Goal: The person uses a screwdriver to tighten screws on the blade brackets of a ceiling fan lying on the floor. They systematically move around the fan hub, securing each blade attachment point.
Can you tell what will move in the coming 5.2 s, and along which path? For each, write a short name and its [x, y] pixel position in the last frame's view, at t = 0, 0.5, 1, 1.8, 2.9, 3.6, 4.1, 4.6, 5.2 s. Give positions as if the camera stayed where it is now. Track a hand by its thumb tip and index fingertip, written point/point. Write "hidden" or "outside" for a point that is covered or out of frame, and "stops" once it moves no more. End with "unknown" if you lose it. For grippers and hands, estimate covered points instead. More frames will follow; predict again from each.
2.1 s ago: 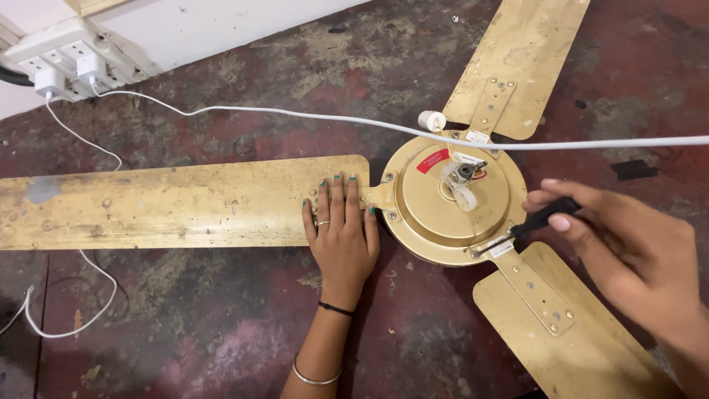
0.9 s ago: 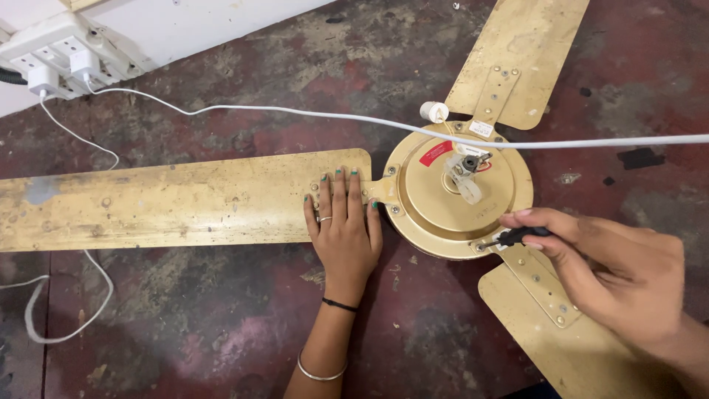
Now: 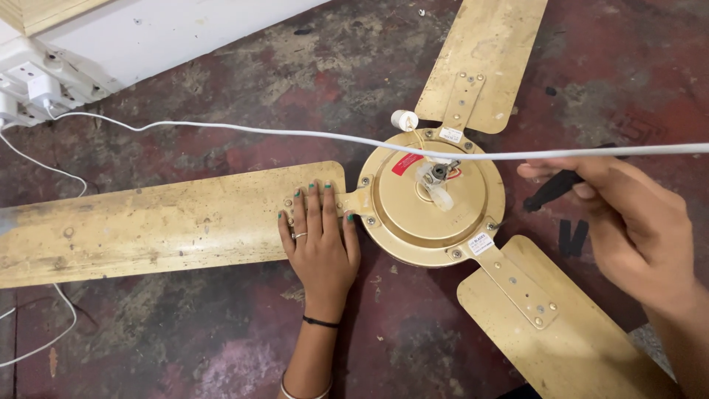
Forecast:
black-handled screwdriver: [543, 197] [533, 199] [524, 200] [531, 192] [534, 202] [503, 215] [504, 214] [533, 213] [540, 211]
right hand: [599, 191]/[554, 159] [565, 189]/[541, 167] [560, 194]/[530, 188] [544, 177]/[536, 175] [523, 234]/[522, 220] [511, 239]/[522, 218] [519, 222]/[520, 214] [518, 238]/[517, 226] [539, 208]/[543, 191]

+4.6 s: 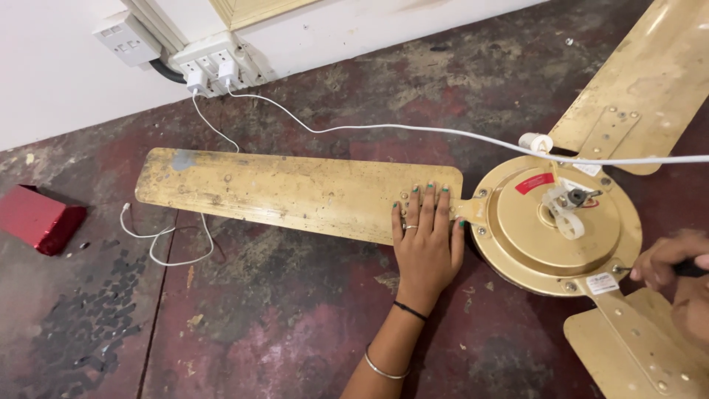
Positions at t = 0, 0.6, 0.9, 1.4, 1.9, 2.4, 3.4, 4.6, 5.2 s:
black-handled screwdriver: [681, 268] [695, 267] outside [668, 266] outside [545, 205] [526, 227] [497, 213] [526, 156]
right hand: [654, 292]/[654, 278] [695, 263]/[704, 245] [698, 296]/outside outside [693, 279]/outside [543, 220]/[552, 198] [548, 240]/[545, 230] [510, 208]/[495, 196] [546, 154]/[530, 123]

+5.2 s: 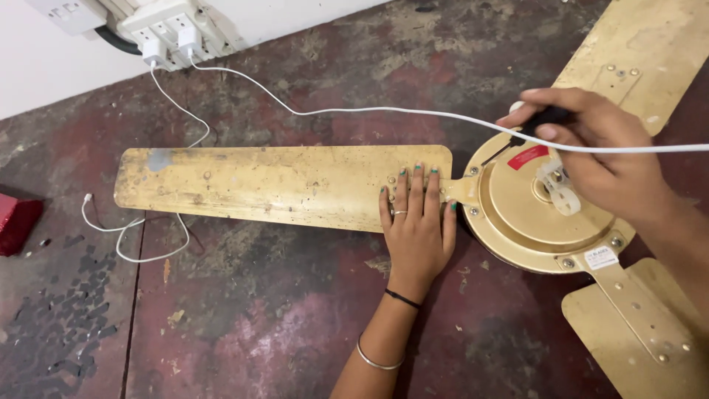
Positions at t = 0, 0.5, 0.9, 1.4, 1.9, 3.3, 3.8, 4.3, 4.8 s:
black-handled screwdriver: [524, 133] [503, 138] [501, 139] [507, 141] [506, 142] outside [676, 99] [654, 103] [665, 107]
right hand: [545, 130]/[528, 96] [532, 137]/[497, 121] [528, 139]/[492, 123] [532, 138]/[498, 118] [527, 137]/[501, 115] outside [701, 87]/[688, 48] [672, 91]/[664, 69] [659, 92]/[674, 46]

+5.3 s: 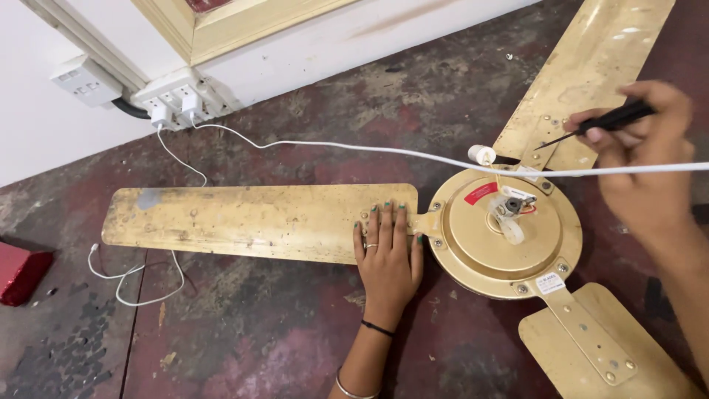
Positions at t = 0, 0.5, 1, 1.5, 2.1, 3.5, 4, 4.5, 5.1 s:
black-handled screwdriver: [595, 123] [547, 143] [544, 139] [528, 140] [553, 133] [570, 282] [569, 278] [566, 281] [559, 289]
left hand: [416, 236]/[400, 205] [415, 236]/[401, 204] [413, 237]/[400, 205] [411, 236]/[397, 205] [412, 234]/[397, 204] [490, 297]/[478, 251] stops
right hand: [597, 122]/[627, 96] [551, 147]/[567, 115] [564, 131]/[568, 98] [547, 122]/[541, 109] [573, 119]/[575, 101] [610, 280]/[582, 249] [610, 277]/[582, 247] [603, 288]/[572, 257] [593, 300]/[564, 267]

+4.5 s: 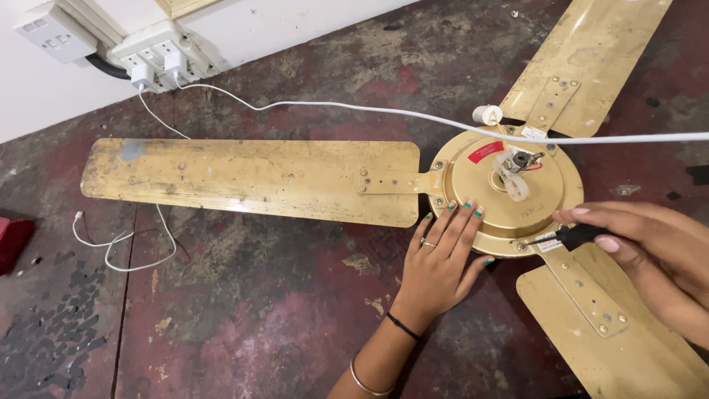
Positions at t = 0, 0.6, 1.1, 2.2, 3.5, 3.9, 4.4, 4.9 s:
black-handled screwdriver: [568, 234] [562, 242] [558, 252] [563, 251] [554, 234] [562, 234] [640, 205] [634, 205]
right hand: [606, 238]/[576, 210] [596, 250]/[568, 219] [593, 266]/[559, 236] [596, 259]/[567, 228] [597, 227]/[567, 215] [594, 251]/[575, 221] [666, 198]/[658, 167] [660, 196]/[650, 168]

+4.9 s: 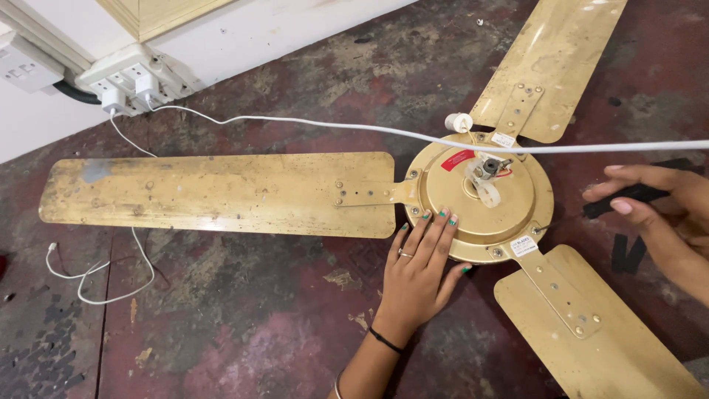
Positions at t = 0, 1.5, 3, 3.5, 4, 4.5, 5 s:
black-handled screwdriver: [598, 207] [571, 208] [534, 212] [534, 222] [513, 244] [516, 245] [511, 234]
left hand: [466, 264]/[451, 219] [465, 263]/[450, 219] [460, 265]/[447, 222] [459, 268]/[446, 222] [472, 264]/[450, 214] [505, 254]/[501, 247] [501, 271]/[495, 238]
right hand: [621, 198]/[610, 171] [565, 219]/[589, 176] [534, 209]/[555, 169] [533, 230]/[544, 191] [550, 244]/[518, 227] [537, 253]/[511, 233] [536, 248]/[507, 217]

